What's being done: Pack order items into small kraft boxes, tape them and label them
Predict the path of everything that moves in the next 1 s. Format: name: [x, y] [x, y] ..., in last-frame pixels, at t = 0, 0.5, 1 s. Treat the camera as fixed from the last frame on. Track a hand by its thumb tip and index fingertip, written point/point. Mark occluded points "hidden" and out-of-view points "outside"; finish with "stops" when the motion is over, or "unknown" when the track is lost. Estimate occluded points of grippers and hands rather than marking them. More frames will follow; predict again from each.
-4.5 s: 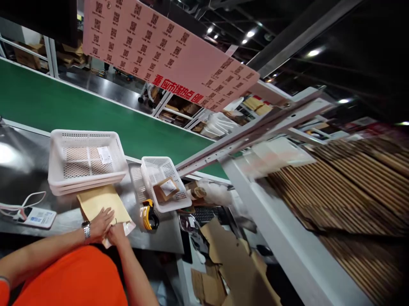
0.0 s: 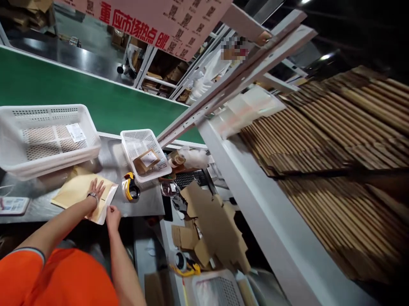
right hand: [108, 205]/[106, 207] [102, 203]/[98, 208] [103, 207]/[107, 185]

